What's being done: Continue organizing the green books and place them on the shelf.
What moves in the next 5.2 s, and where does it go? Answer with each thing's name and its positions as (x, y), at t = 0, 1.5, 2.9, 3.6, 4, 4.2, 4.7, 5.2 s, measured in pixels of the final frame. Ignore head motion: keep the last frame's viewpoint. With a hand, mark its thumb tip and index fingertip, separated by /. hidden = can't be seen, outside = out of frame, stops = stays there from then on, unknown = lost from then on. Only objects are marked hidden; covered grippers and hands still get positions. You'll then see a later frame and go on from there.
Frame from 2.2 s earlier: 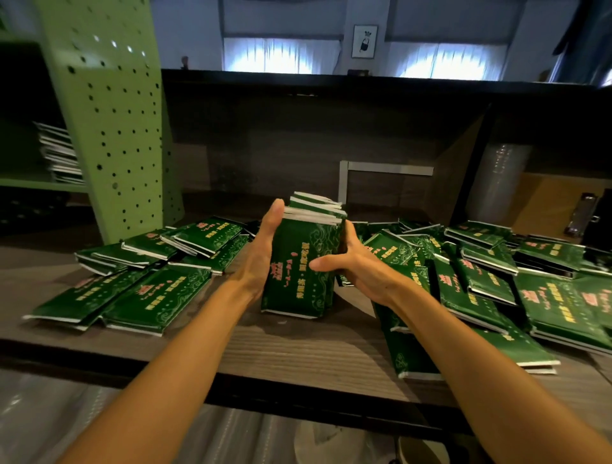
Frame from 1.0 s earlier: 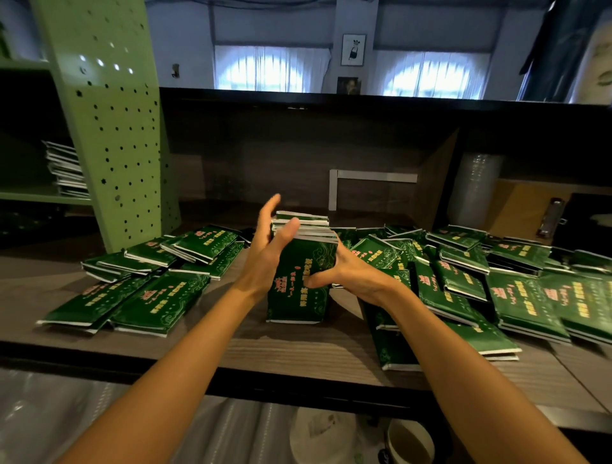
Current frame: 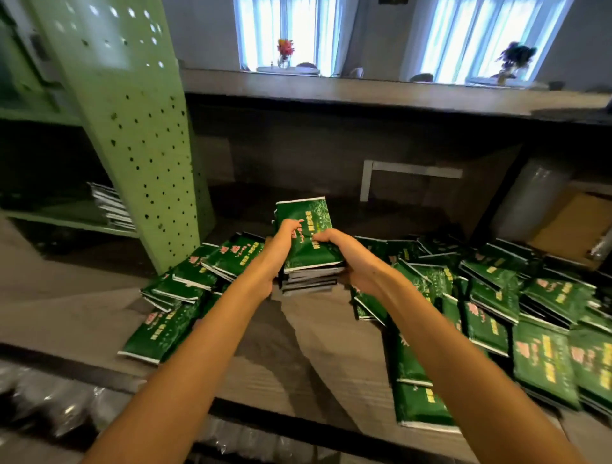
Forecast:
stack of green booklets: (307, 241) (67, 197) (99, 192) (77, 196) stops
stack of green booklets: (212, 306) (212, 306) (212, 306) (212, 306) (207, 325) (220, 320) (271, 321) (295, 274)
left hand: (306, 214)/(308, 232) (58, 167)/(61, 166) (52, 163)/(65, 168) (195, 284)/(201, 286) (215, 317)/(217, 302) (222, 315)/(224, 294) (283, 314)/(256, 280) (278, 269)/(272, 247)
right hand: (312, 237)/(305, 244) (114, 189)/(72, 237) (106, 203)/(91, 239) (257, 296)/(250, 307) (298, 324)/(292, 333) (291, 316)/(284, 322) (304, 304)/(306, 317) (304, 274)/(306, 279)

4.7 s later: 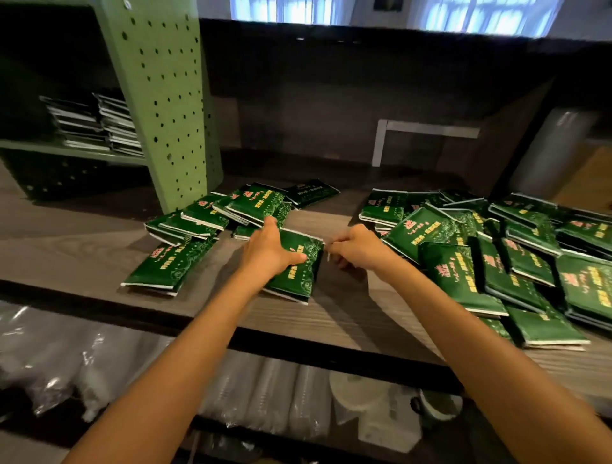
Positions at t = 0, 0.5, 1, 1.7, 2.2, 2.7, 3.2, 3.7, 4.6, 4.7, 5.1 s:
stack of green booklets: (292, 265) (317, 217) (335, 220) (340, 220) (349, 227) (337, 222) (339, 222) (340, 221) (343, 218) (340, 214) (350, 213)
green booklet: (256, 203) (256, 203) (260, 201) (295, 194) (335, 220) (338, 217) hidden hidden hidden hidden hidden
green booklet: hidden hidden hidden (248, 210) (248, 210) (248, 210) (260, 207) (291, 223) (336, 212) (342, 213) hidden
green booklet: (249, 230) (249, 230) (249, 230) (249, 230) (249, 230) (249, 230) (273, 220) (294, 248) (283, 250) (283, 250) (294, 240)
left hand: (306, 254)/(275, 222) (299, 209)/(292, 188) (286, 220)/(263, 192) (288, 197)/(284, 185) (341, 224)/(334, 218) (318, 208)/(316, 196) (271, 210)/(262, 218) (294, 218)/(268, 200) (317, 211)/(297, 179) (323, 213)/(301, 180) (293, 222)/(269, 212)
right hand: (329, 245)/(330, 260) (328, 215)/(328, 224) (339, 221)/(337, 219) (349, 221)/(349, 217) (355, 227)/(348, 219) (338, 220)/(333, 213) (339, 224)/(341, 216) (338, 222)/(341, 214) (344, 200)/(357, 201) (339, 207)/(350, 203) (356, 207)/(368, 203)

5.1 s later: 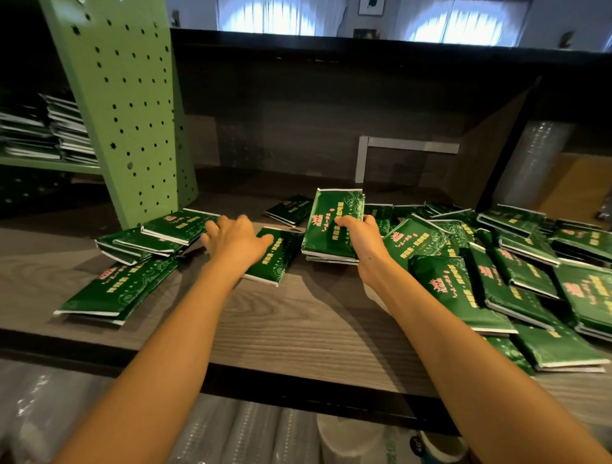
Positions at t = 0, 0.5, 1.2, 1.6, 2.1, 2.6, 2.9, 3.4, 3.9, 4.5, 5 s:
stack of green booklets: (333, 226) (334, 226) (335, 227) (310, 226) (313, 232) (268, 248) (266, 254) (331, 241) (355, 221) (335, 226) (338, 226)
green booklet: (271, 255) (272, 259) (294, 221) (308, 222) hidden hidden hidden hidden hidden hidden hidden
green booklet: (115, 288) (115, 288) (115, 288) (115, 288) (115, 288) (115, 288) (142, 283) (271, 261) (289, 217) (328, 214) hidden
green booklet: hidden hidden hidden hidden hidden hidden hidden hidden (218, 219) (218, 219) (229, 225)
left hand: (270, 236)/(244, 226) (276, 249)/(250, 231) (291, 213)/(287, 202) (300, 215)/(301, 203) (261, 219)/(271, 204) (161, 261)/(147, 248) (181, 277)/(153, 263) (274, 264)/(267, 243) (281, 202)/(269, 198) (317, 215)/(305, 197) (259, 226)/(252, 214)
right hand: (338, 218)/(351, 215) (338, 217)/(351, 214) (328, 217)/(342, 212) (318, 214)/(318, 217) (312, 226)/(318, 226) (269, 243)/(268, 242) (265, 251)/(266, 247) (326, 229)/(337, 230) (359, 213)/(366, 210) (345, 194)/(336, 209) (331, 217)/(342, 220)

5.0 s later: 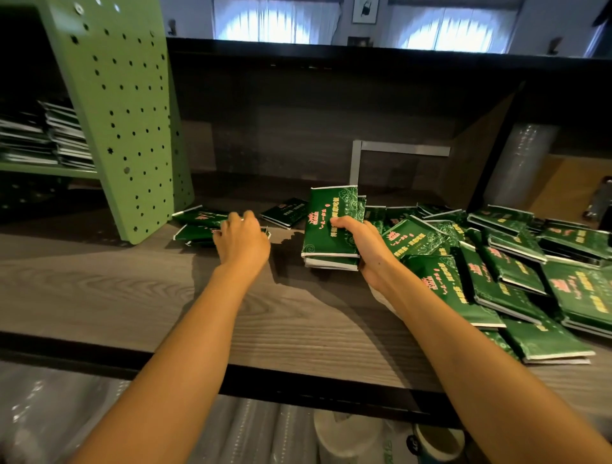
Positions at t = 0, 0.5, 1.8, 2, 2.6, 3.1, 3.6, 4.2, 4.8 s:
stack of green booklets: (332, 227) (341, 226) (341, 225) (330, 227) (345, 227) (344, 228) (345, 222) (325, 231) (319, 234)
green booklet: (225, 227) (265, 244) (304, 248) (313, 248) (343, 225) hidden hidden hidden hidden
green booklet: (206, 236) (265, 254) (261, 254) (266, 254) (278, 253) (275, 247) (278, 212) (317, 241) hidden
left hand: (255, 228)/(247, 216) (260, 222)/(263, 214) (296, 210)/(291, 203) (304, 209)/(283, 194) (263, 225)/(234, 219) (273, 238)/(244, 209) (250, 195)/(262, 200) (314, 207)/(299, 196) (303, 179)/(327, 186)
right hand: (324, 218)/(336, 221) (333, 215)/(345, 219) (323, 215)/(334, 217) (319, 213)/(323, 222) (337, 219)/(343, 224) (337, 220)/(347, 223) (335, 215)/(366, 210) (334, 222)/(341, 205) (311, 259)/(325, 206)

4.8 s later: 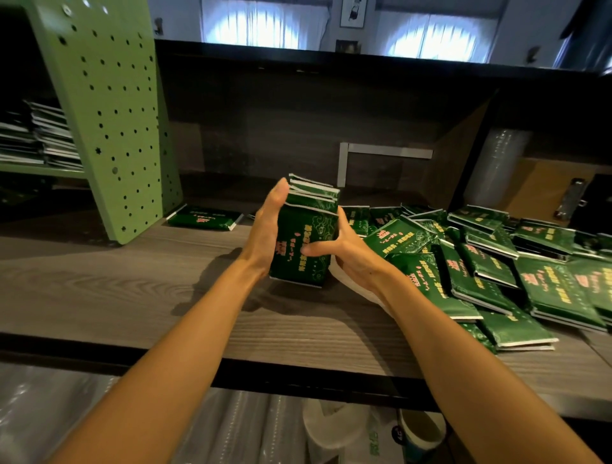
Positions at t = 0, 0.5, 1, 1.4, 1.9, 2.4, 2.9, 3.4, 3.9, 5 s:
stack of green booklets: (306, 232) (309, 239) (308, 244) (311, 243) (307, 227) (297, 211) (309, 211) (308, 211) (307, 205) (275, 229)
green booklet: (204, 218) (204, 218) (204, 218) (204, 218) (204, 218) (198, 213) (237, 230) (235, 219) (270, 190) (270, 232)
left hand: (290, 179)/(313, 186) (296, 182)/(291, 157) (331, 191)/(323, 171) (303, 169)/(300, 153) (256, 180)/(307, 199) (239, 217)/(227, 208) (248, 228)/(236, 227) (240, 219)/(234, 214) (272, 201)/(271, 183) (261, 178)/(273, 175)
right hand: (298, 256)/(312, 206) (305, 256)/(323, 213) (311, 256)/(325, 210) (302, 264)/(313, 217) (298, 248)/(312, 216) (287, 210)/(317, 213) (295, 203)/(314, 211) (294, 206)/(320, 210) (294, 211)/(326, 197) (274, 254)/(283, 203)

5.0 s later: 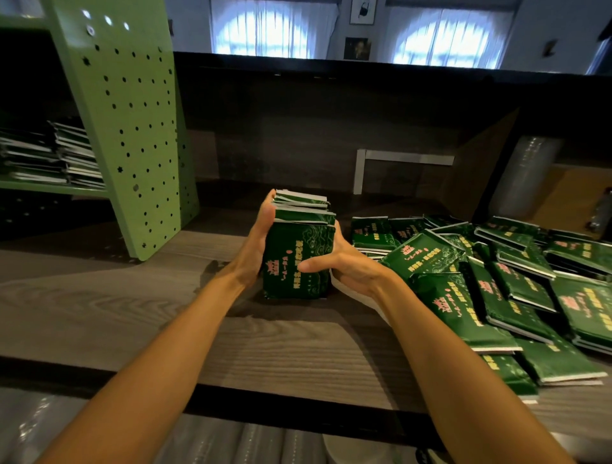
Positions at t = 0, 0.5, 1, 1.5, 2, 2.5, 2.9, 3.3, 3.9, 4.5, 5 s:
stack of green booklets: (299, 249) (303, 251) (303, 255) (301, 251) (297, 228) (190, 119) outside outside outside (10, 148) (15, 148)
left hand: (290, 204)/(295, 192) (298, 203)/(288, 179) (327, 202)/(327, 195) (303, 259)/(290, 212) (312, 223)/(283, 207) (198, 87)/(196, 122) outside outside outside/(6, 117) outside/(16, 132) outside/(19, 142)
right hand: (298, 275)/(305, 219) (302, 277)/(310, 219) (298, 277)/(309, 224) (296, 281)/(305, 231) (302, 248)/(309, 220) (209, 133)/(216, 138) (32, 137)/(55, 173) outside/(16, 117) (27, 146)/(61, 132) (32, 157)/(65, 133) (25, 159)/(65, 129)

